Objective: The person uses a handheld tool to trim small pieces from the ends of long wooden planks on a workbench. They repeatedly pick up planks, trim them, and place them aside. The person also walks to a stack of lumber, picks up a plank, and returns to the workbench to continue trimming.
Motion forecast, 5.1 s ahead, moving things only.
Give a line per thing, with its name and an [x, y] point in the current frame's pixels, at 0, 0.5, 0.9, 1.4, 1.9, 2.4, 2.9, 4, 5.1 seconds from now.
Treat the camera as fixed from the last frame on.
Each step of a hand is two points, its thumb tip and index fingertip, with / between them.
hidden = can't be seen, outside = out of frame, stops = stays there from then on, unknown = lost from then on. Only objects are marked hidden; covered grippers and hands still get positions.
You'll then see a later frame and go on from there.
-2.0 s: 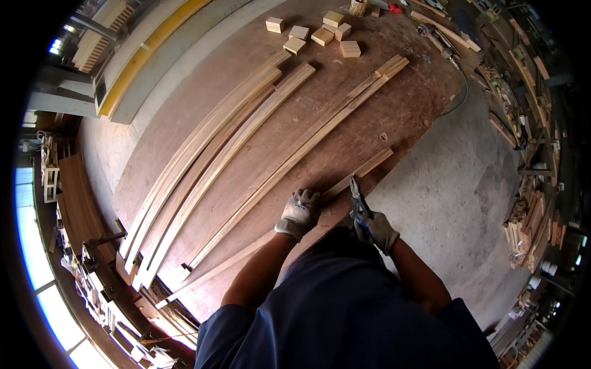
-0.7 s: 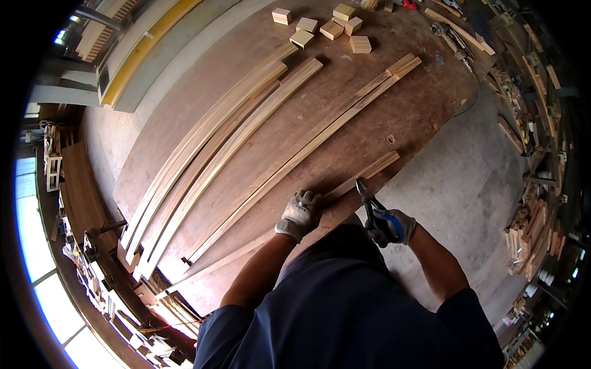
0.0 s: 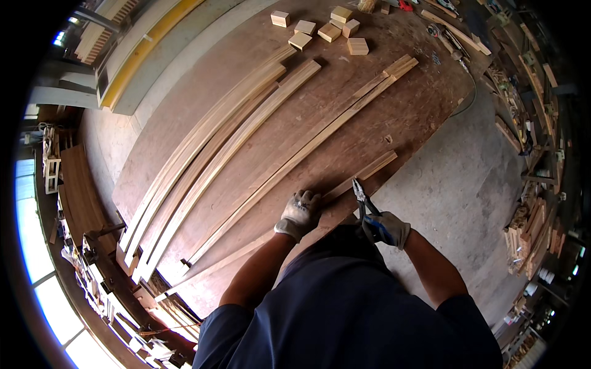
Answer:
blue-handled pliers: [366, 204] [369, 201] [373, 197] [372, 191] [405, 162] [388, 168] [391, 177] [369, 186] [375, 191]
long wooden strip with end blocks: [272, 235] [270, 235] [270, 235] [270, 235] [265, 234] [249, 239] [252, 241] [254, 237] [257, 237]
left hand: [319, 209]/[319, 197] [319, 208]/[320, 196] [318, 208]/[319, 196] [319, 207]/[319, 196] [296, 218]/[293, 206] [283, 221]/[278, 214] [298, 214]/[292, 206] [302, 210]/[297, 200] [305, 210]/[300, 202]
right hand: [367, 216]/[363, 226] [375, 205]/[367, 227] [379, 209]/[387, 209] [384, 198]/[388, 190] [404, 166]/[394, 178] [390, 169]/[378, 177] [391, 177]/[380, 187] [369, 200]/[374, 206] [374, 200]/[371, 208]

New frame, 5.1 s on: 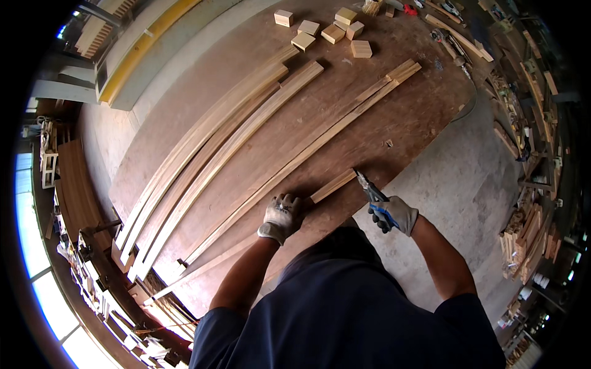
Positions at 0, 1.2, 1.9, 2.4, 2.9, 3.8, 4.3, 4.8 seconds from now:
blue-handled pliers: [374, 195] [399, 168] [393, 167] [402, 162] [414, 139] [386, 170] [383, 174] [381, 174]
long wooden strip with end blocks: [255, 238] [251, 237] [257, 230] [258, 227] [281, 203] [299, 173] [303, 191] [304, 188]
left hand: [303, 212]/[298, 204] [303, 209]/[300, 198] [253, 242]/[248, 231] [247, 245]/[241, 237] [272, 217]/[266, 211] [289, 189]/[294, 171] [294, 206]/[291, 193] [290, 210]/[285, 198]
right hand: [372, 203]/[369, 212] [392, 170]/[390, 179] [397, 177]/[403, 180] [408, 171]/[413, 175] [415, 149]/[421, 151] [383, 183]/[386, 186] [380, 188]/[383, 191] [379, 188]/[382, 189]

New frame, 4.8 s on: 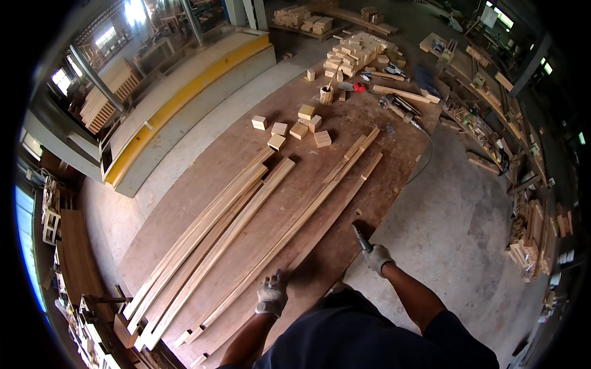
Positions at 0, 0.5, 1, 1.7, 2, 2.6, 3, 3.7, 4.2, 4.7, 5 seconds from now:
blue-handled pliers: [362, 240] [362, 240] [374, 235] [378, 203] [375, 209] [369, 216] [367, 218] [367, 175] stops
long wooden strip with end blocks: [295, 264] [293, 243] [289, 273] [282, 292] [281, 294] [276, 296] [276, 297] [269, 297] [277, 286] [330, 289] [360, 296]
pair of long wooden strips: [291, 230] [290, 228] [286, 262] [276, 283] [274, 286] [270, 288] [270, 289] [266, 292] [272, 283] [340, 294] [381, 305]
left hand: [286, 284]/[281, 274] [289, 254]/[274, 234] [273, 298]/[257, 282] [258, 322]/[234, 305] [257, 322]/[233, 305] [257, 322]/[233, 304] [256, 322]/[233, 304] [239, 340]/[215, 318] [240, 332]/[226, 320] [296, 337]/[286, 323] [326, 335]/[317, 326]
right hand: [363, 251]/[366, 253] [363, 252]/[366, 253] [374, 247]/[374, 250] [386, 213]/[388, 209] [381, 218]/[384, 214] [375, 225]/[379, 222] [372, 228]/[377, 224] [380, 199]/[392, 186] [378, 340]/[383, 342] [374, 326]/[374, 325] [379, 343]/[377, 341]

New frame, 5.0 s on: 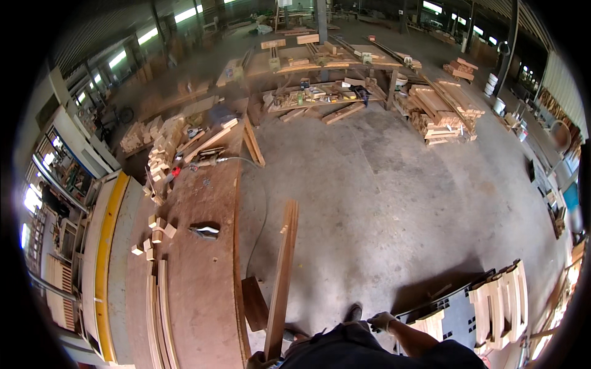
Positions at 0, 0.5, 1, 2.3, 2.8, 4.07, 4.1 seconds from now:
long wooden strip with end blocks: [279, 314] [327, 282] [364, 244] [438, 156] [444, 138] [445, 117] [446, 117]
pair of long wooden strips: [273, 312] [324, 278] [361, 239] [436, 152] [442, 135] [447, 116] [447, 116]
left hand: [279, 360]/[270, 357] [305, 324]/[292, 317] [342, 265]/[328, 265] [431, 156]/[418, 158] [443, 136]/[433, 136] [457, 115]/[460, 116] [457, 115]/[461, 116]
right hand: [367, 324]/[367, 324] [381, 292]/[381, 297] [400, 311]/[399, 318] [458, 216]/[457, 221] [466, 185]/[465, 189] [494, 163]/[496, 163] [495, 165]/[497, 165]

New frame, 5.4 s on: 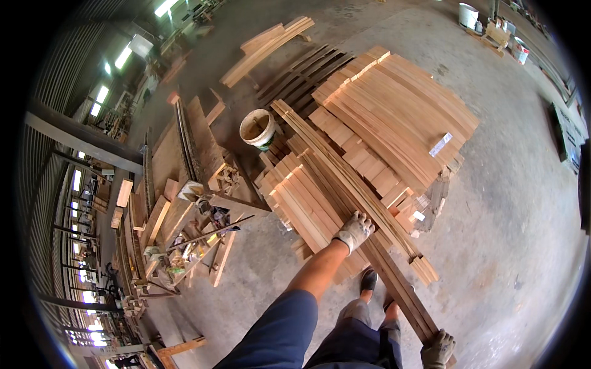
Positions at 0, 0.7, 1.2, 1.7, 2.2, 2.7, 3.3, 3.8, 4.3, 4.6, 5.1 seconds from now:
long wooden strip with end blocks: [358, 244] [350, 216] [350, 210] [348, 214] [359, 220] [356, 221] [350, 214] stops
pair of long wooden strips: [367, 239] [357, 211] [357, 205] [353, 208] [364, 215] [361, 215] [355, 209] stops
left hand: [364, 233]/[371, 224] [380, 249]/[364, 245] [380, 240]/[369, 236] [376, 259]/[369, 257] [368, 252]/[365, 247] [369, 245]/[364, 241] [362, 294]/[360, 291] [347, 309]/[345, 306] [344, 311]/[344, 307] [346, 312]/[344, 308] [342, 316]/[341, 312]
right hand: [431, 341]/[440, 332] [401, 290]/[412, 276] [394, 280]/[409, 263] [411, 307]/[424, 299] [411, 292]/[416, 292] [406, 289]/[412, 286] [429, 276]/[429, 277] [429, 278]/[430, 279] [424, 279]/[424, 278] [420, 286]/[416, 289] [418, 285]/[416, 287]

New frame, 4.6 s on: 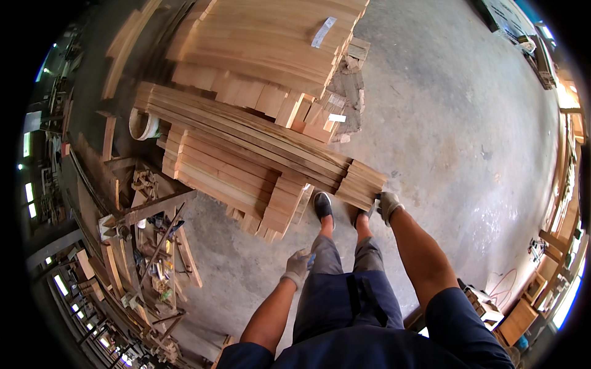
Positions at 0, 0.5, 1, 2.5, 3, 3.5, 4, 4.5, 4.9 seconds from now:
left hand: [311, 253]/[308, 249] [309, 259]/[307, 255] [306, 249]/[303, 246] [330, 318]/[330, 314] [356, 330]/[356, 331] [342, 323]/[344, 323] [356, 317]/[354, 315] [368, 327]/[374, 326] [369, 336]/[375, 333]
right hand: [377, 193]/[374, 197] [373, 193]/[373, 195] [404, 243]/[402, 243] [368, 269]/[370, 267] [369, 258]/[370, 256] [372, 251]/[371, 248] [379, 234]/[383, 231] [349, 245]/[355, 245] [329, 295]/[334, 288]

